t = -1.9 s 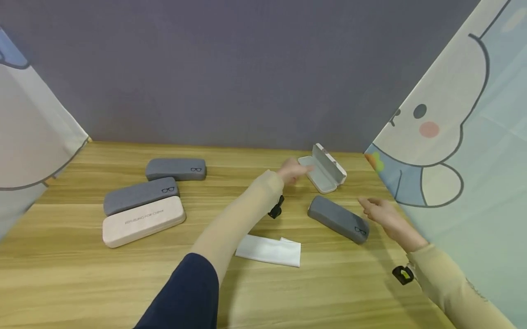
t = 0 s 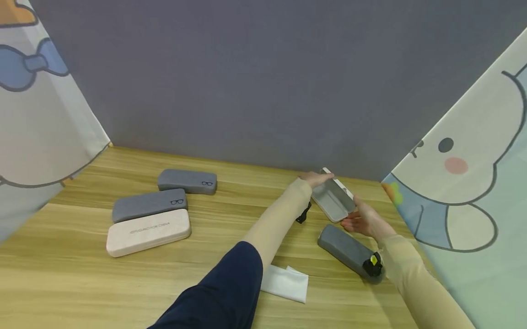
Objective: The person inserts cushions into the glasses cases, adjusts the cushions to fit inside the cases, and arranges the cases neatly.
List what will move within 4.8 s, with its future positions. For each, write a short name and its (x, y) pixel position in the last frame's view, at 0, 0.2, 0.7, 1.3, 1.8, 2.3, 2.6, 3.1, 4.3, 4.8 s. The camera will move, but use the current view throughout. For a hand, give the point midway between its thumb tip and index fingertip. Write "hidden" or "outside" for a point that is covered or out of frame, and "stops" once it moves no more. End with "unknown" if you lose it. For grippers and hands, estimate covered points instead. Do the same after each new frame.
white patterned glasses case: (334, 196) (319, 194) (288, 193) (271, 199) (261, 204) (256, 207) stops
folded white cloth: (284, 283) (284, 283) (284, 283) (284, 283) (284, 283) (284, 283) (284, 283) (284, 283) (284, 283) (270, 275)
left hand: (325, 174) (311, 173) (281, 174) (262, 183) (254, 187) (242, 190) (238, 193) (238, 211) (247, 265) (246, 266)
right hand: (357, 210) (342, 206) (312, 199) (297, 198) (288, 201) (283, 205) (285, 203) (298, 198) (301, 279) (302, 284)

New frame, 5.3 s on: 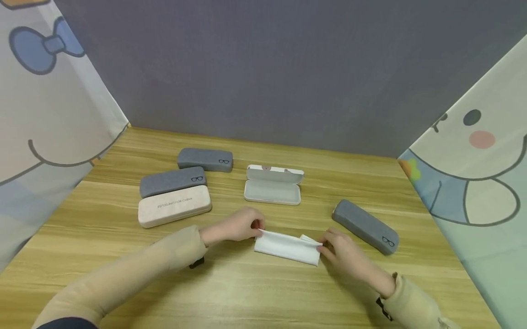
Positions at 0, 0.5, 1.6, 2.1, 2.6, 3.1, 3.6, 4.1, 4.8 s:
folded white cloth: (287, 247) (283, 217) (273, 193) stops
left hand: (260, 238) (256, 215) (249, 188) (247, 187) (245, 187) (246, 171) (249, 169) (252, 172) (252, 180)
right hand: (320, 251) (313, 219) (299, 190) (299, 189) (302, 189) (303, 179) (301, 176) (300, 179) (299, 183)

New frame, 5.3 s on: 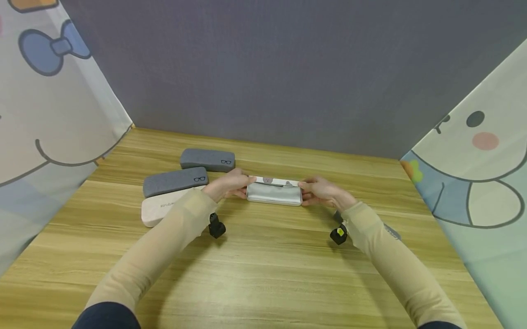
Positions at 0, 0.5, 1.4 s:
left hand: (253, 181) (253, 182) (251, 192)

